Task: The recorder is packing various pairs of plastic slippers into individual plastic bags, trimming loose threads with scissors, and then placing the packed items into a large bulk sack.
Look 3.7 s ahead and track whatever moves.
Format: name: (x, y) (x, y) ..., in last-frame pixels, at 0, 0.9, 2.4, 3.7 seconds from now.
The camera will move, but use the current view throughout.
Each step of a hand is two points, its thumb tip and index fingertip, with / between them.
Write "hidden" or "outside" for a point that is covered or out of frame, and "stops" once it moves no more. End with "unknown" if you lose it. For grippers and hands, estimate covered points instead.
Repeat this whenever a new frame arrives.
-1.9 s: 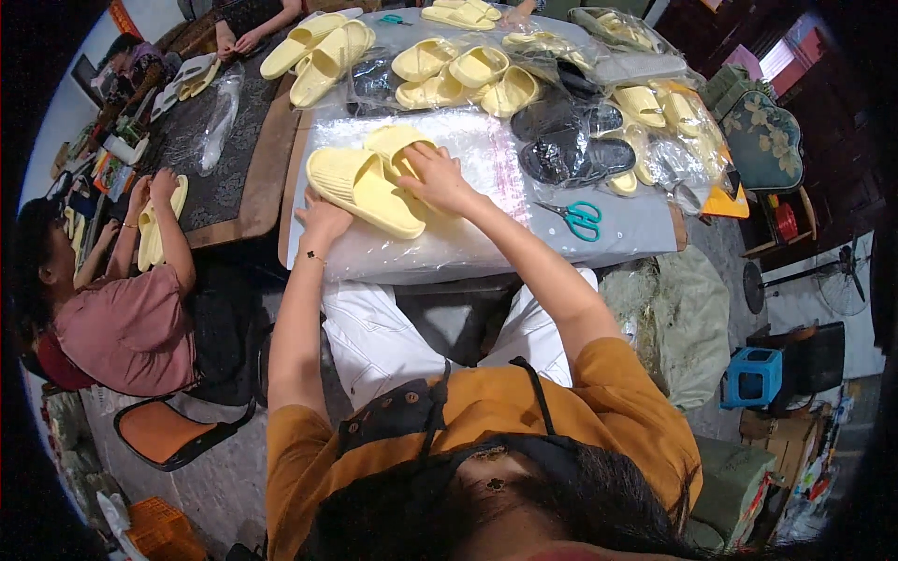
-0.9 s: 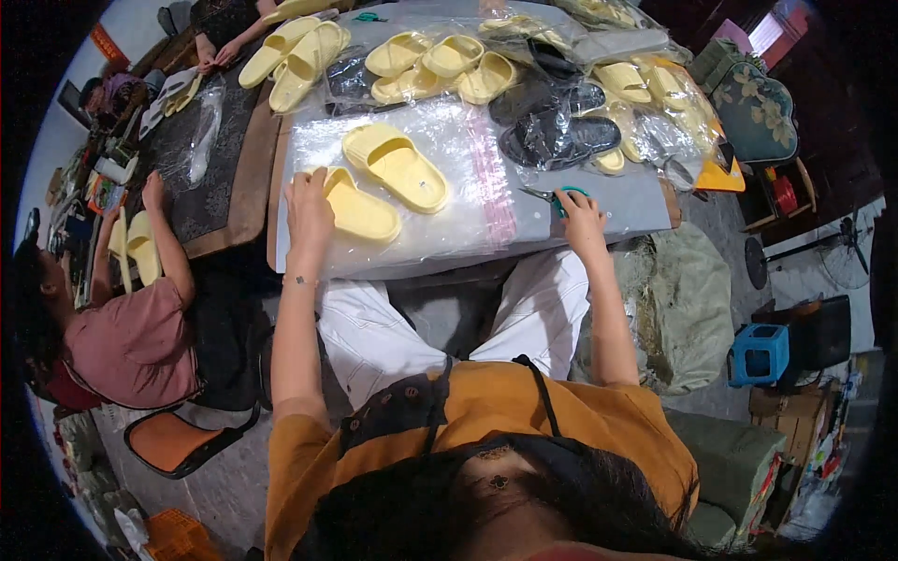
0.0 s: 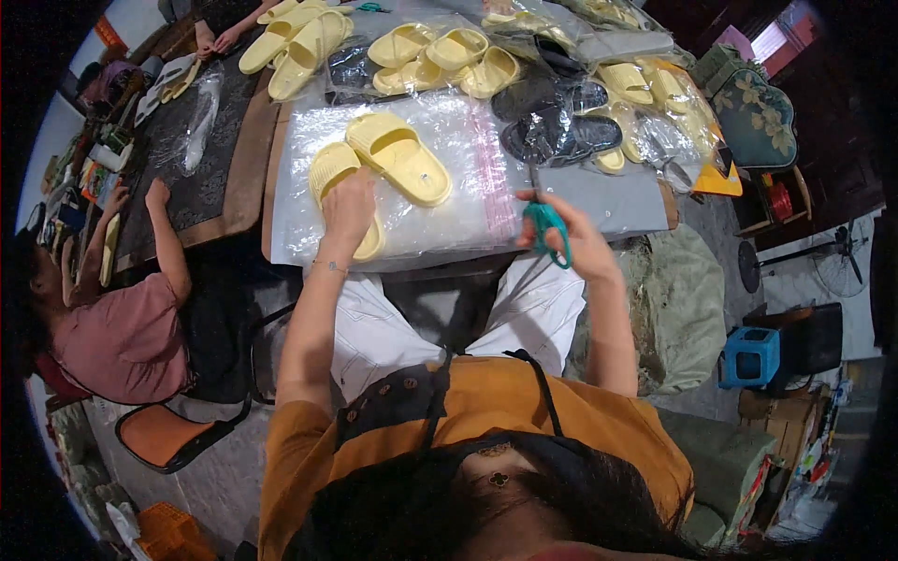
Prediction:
yellow slipper: (341, 194) (348, 194) (351, 192) (209, 184)
yellow slipper: (398, 158) (398, 158) (412, 176) (244, 153)
teal-handled scissors: (543, 222) (421, 198) (560, 197) (560, 197)
left hand: (371, 182)/(368, 172) (365, 191)/(361, 192) (412, 171)/(372, 154) (232, 166)/(222, 166)
right hand: (548, 234)/(522, 197) (409, 183)/(411, 202) (336, 131)/(343, 121) (607, 347)/(611, 348)

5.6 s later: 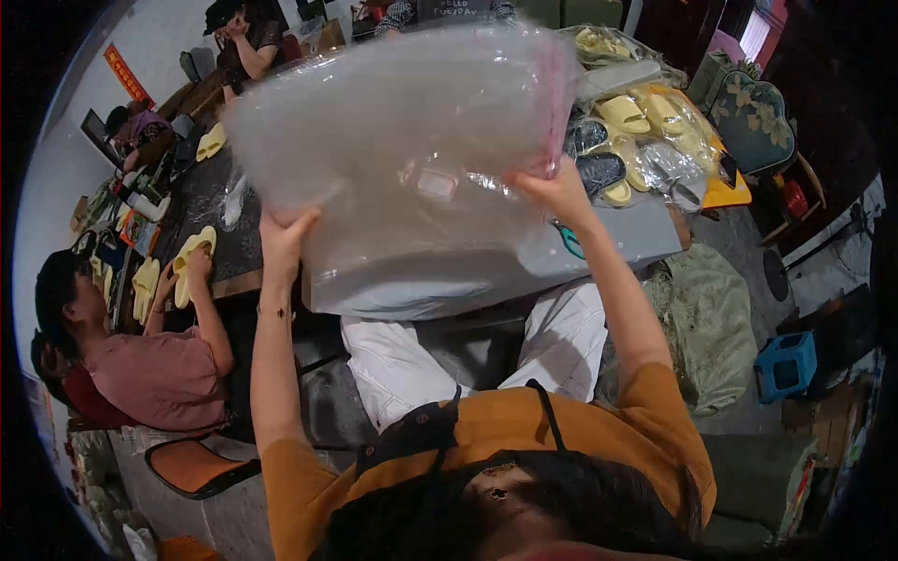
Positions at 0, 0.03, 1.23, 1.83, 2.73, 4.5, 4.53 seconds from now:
stack of clear plastic bags: (404, 147) (407, 139) (383, 181) (357, 214) (332, 404) (124, 189) (124, 189)
left hand: (322, 214)/(306, 192) (317, 200)/(299, 179) (318, 214)/(307, 200) (320, 274)/(301, 268) (323, 424)/(324, 401) (402, 254)/(396, 236) (422, 244)/(416, 224)
right hand: (514, 186)/(513, 183) (515, 172)/(513, 172) (477, 200)/(481, 188) (460, 179)/(458, 162) (419, 290)/(401, 258) (623, 175)/(641, 169) (628, 179)/(645, 174)

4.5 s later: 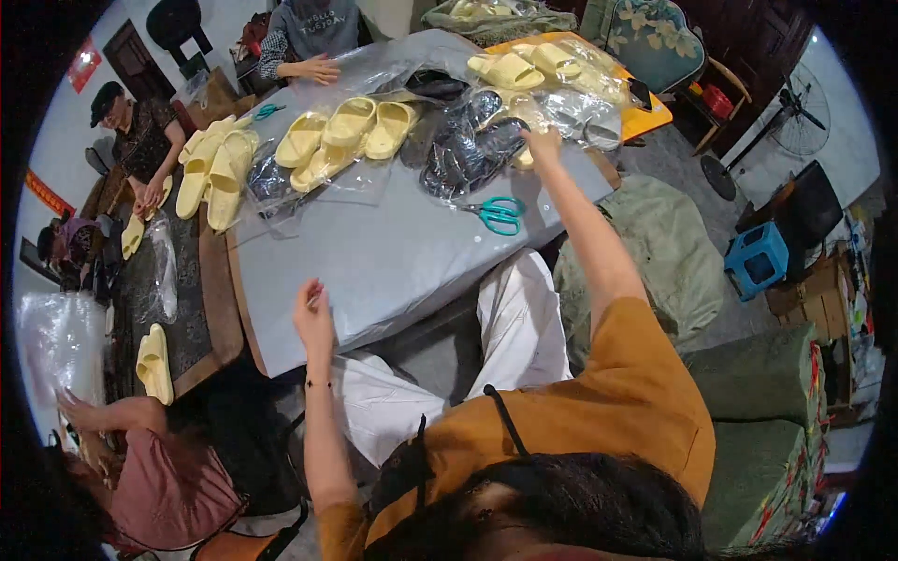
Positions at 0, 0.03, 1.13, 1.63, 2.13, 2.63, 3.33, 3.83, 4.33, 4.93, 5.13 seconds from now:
bagged pair of yellow slippers: (369, 126) (369, 126) (369, 126) (365, 160) (376, 212) (381, 166) stops
large green woven sack: (648, 259) (648, 259) (648, 259) (648, 259) (648, 259) (639, 277) (609, 265) (610, 265) (618, 284) stops
bunch of bagged grey and yellow slippers: hidden hidden hidden hidden hidden hidden hidden (607, 253) (607, 266) (583, 284) (622, 297)
left hand: (324, 299)/(313, 284) (339, 283)/(326, 265) (348, 275)/(331, 258) (346, 279)/(328, 262) (384, 263)/(372, 212) (388, 209)/(381, 173) (583, 288)/(598, 284) (569, 209)/(551, 202) (578, 262)/(587, 229) (491, 321)/(500, 308) (454, 331)/(460, 317)
right hand: (516, 136)/(534, 124) (523, 138)/(540, 127) (325, 226)/(315, 204) (433, 186)/(425, 190) (548, 235)/(551, 219) (640, 283)/(650, 279) (619, 260)/(619, 256) (626, 222)/(623, 213) (583, 226)/(591, 223) (587, 255)/(599, 248) (629, 265)/(642, 266)

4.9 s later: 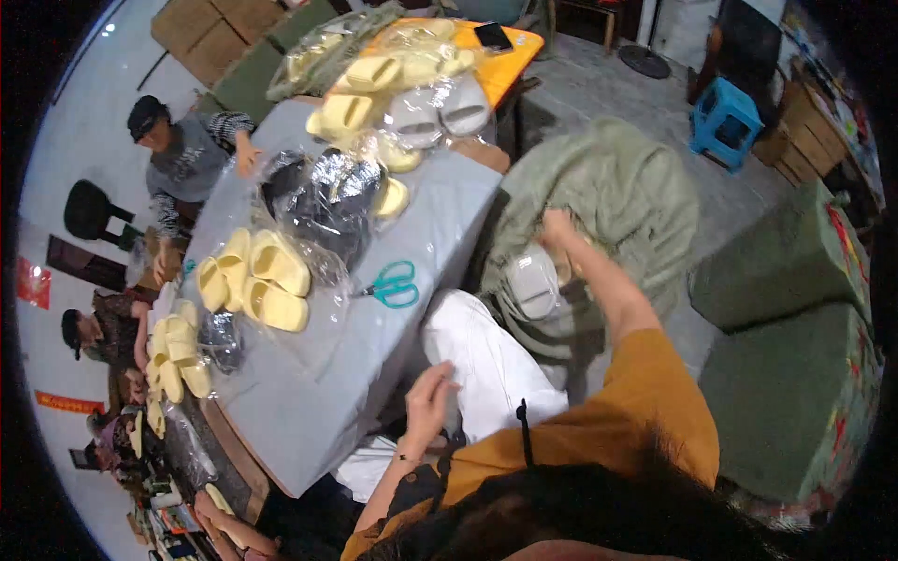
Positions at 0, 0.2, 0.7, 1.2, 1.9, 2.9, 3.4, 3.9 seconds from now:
large green woven sack: (592, 238) (592, 238) (592, 238) (592, 238) (592, 238) (583, 246) (574, 233) (575, 236)
bunch of bagged grey and yellow slippers: (544, 273) (585, 279) (686, 260) (701, 356) (272, 142) (332, 153) (349, 160) (349, 160)
left hand: (444, 383)/(447, 367) (418, 404)/(418, 387) (572, 350)/(581, 315) (562, 399)/(675, 409) (224, 202)/(250, 184) (382, 177)/(386, 132) (549, 259)/(586, 233) (531, 293)/(539, 277)
right hand: (537, 236)/(547, 221) (580, 236)/(598, 224) (729, 207)/(724, 202) (765, 317)/(751, 296) (280, 73)/(287, 60) (638, 142)/(638, 142) (605, 100)/(593, 65) (603, 286)/(598, 285)

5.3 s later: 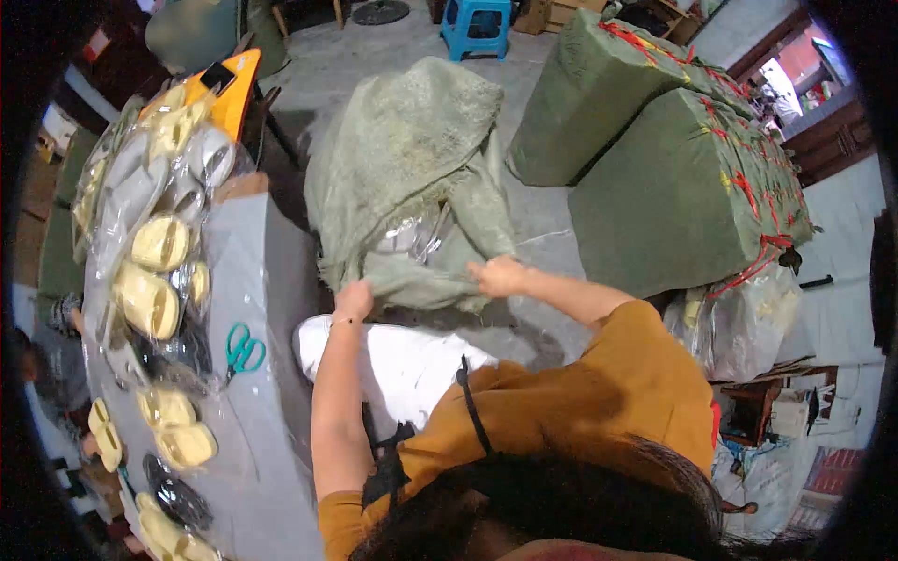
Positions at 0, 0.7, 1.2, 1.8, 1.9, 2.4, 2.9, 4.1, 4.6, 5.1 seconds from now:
large green woven sack: (410, 189) (432, 214) (424, 189) (402, 186) (401, 184) (405, 190) stops
bunch of bagged yellow slippers: hidden hidden (387, 157) (387, 157) (387, 157) (438, 171) (421, 152) (173, 58) (123, 263) (118, 299)
bagged pair of grey slippers: hidden hidden hidden hidden hidden hidden (504, 178) outside (162, 129) (158, 153)
left hand: (369, 294)/(370, 296) (484, 322)/(467, 308) (432, 264)/(419, 241) (371, 258)/(360, 231) (387, 269)/(376, 239) (379, 352)/(376, 336) (364, 401)/(362, 388) (364, 434)/(358, 423) (361, 445)/(354, 435) (281, 461)/(272, 449)
right hand: (486, 290)/(481, 277) (502, 246)/(493, 240) (425, 104)/(412, 96) (400, 193)/(382, 174) (426, 203)/(407, 169) (449, 176)/(452, 161) (450, 116)/(453, 113) outside (111, 229)/(105, 221) (73, 260)/(66, 228)

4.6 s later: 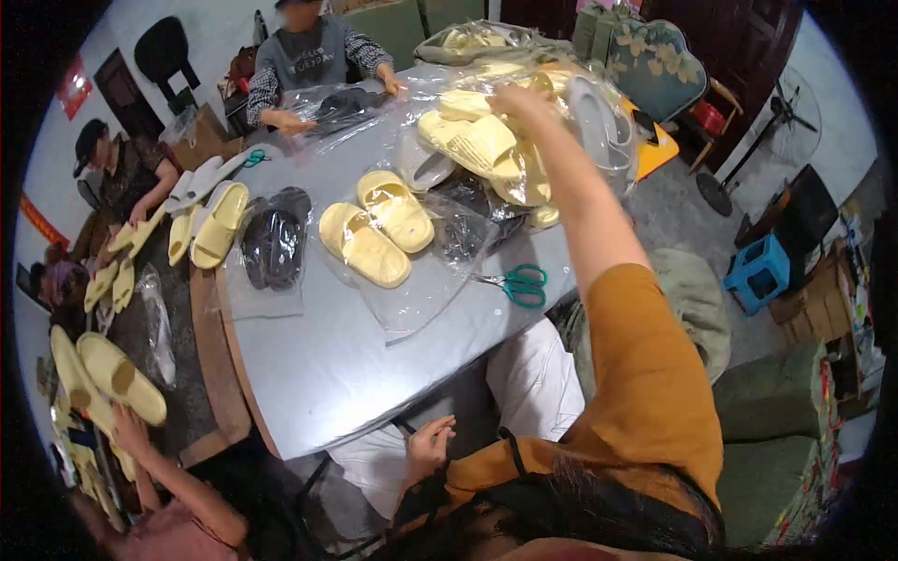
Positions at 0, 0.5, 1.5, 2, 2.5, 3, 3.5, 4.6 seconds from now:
bunch of bagged yellow slippers: (480, 133) (454, 142) stops
bagged pair of grey slippers: (600, 123) (581, 129) (562, 34) (503, 87) (500, 76) stops
bagged pair of grey slippers: hidden hidden hidden hidden (642, 383) (642, 383) (629, 388) (687, 122)
left hand: (444, 432)/(448, 421) (427, 377)/(436, 363) (469, 305)/(474, 268) (426, 374)/(433, 350) (556, 416)/(568, 405) (598, 393)/(612, 380) (446, 414)/(453, 405) (83, 425)/(79, 285)
right hand: (485, 104)/(483, 93) (461, 73)/(474, 53) (604, 24)/(599, 10) (532, 101)/(534, 82) (654, 376)/(658, 370) (596, 384)/(613, 355) (598, 384)/(608, 378) (710, 130)/(714, 117)

